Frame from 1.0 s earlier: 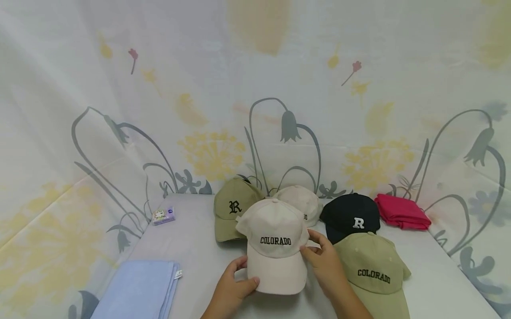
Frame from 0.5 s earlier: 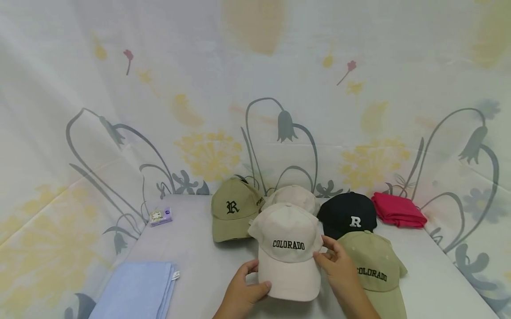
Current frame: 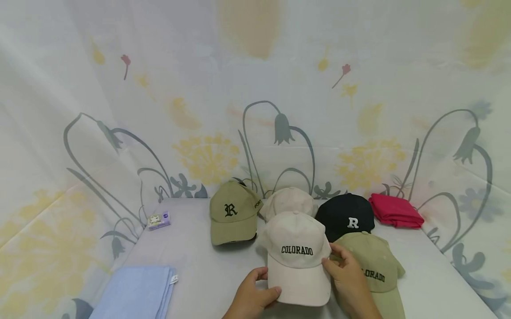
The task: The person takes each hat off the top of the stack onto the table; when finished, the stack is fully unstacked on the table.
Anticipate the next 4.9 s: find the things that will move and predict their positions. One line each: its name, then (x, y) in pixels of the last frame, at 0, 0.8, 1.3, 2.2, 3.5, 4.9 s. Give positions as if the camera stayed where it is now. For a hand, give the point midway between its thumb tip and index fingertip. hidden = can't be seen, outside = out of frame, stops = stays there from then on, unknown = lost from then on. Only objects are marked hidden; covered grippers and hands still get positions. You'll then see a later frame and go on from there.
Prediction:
cream COLORADO baseball cap: (296, 256) (293, 260) (294, 260) (297, 260) (282, 252) (282, 252)
left hand: (276, 277) (277, 280) (278, 281) (281, 285) (212, 238) (215, 236)
right hand: (325, 250) (318, 254) (317, 257) (317, 261) (276, 213) (260, 204)

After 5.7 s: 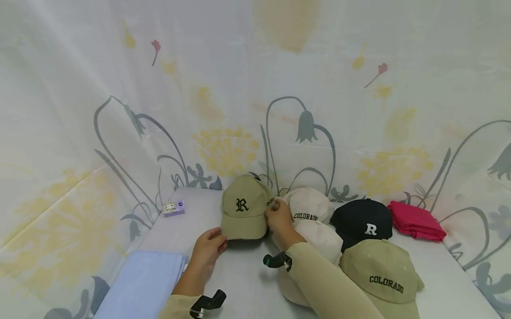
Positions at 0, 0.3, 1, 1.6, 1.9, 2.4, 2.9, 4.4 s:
khaki cap with gothic R: (244, 207) (244, 209) (241, 213) (238, 222) (238, 233) (238, 249) (240, 263) (242, 263)
left hand: (226, 231) (226, 234) (222, 239) (216, 249) (215, 260) (215, 277) (217, 292) (209, 241)
right hand: (273, 203) (271, 204) (271, 206) (269, 214) (270, 223) (271, 239) (271, 252) (280, 223)

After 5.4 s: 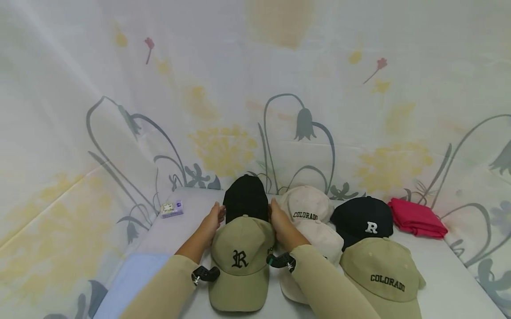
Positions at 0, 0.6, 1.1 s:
right hand: (270, 201) (275, 209) (276, 211)

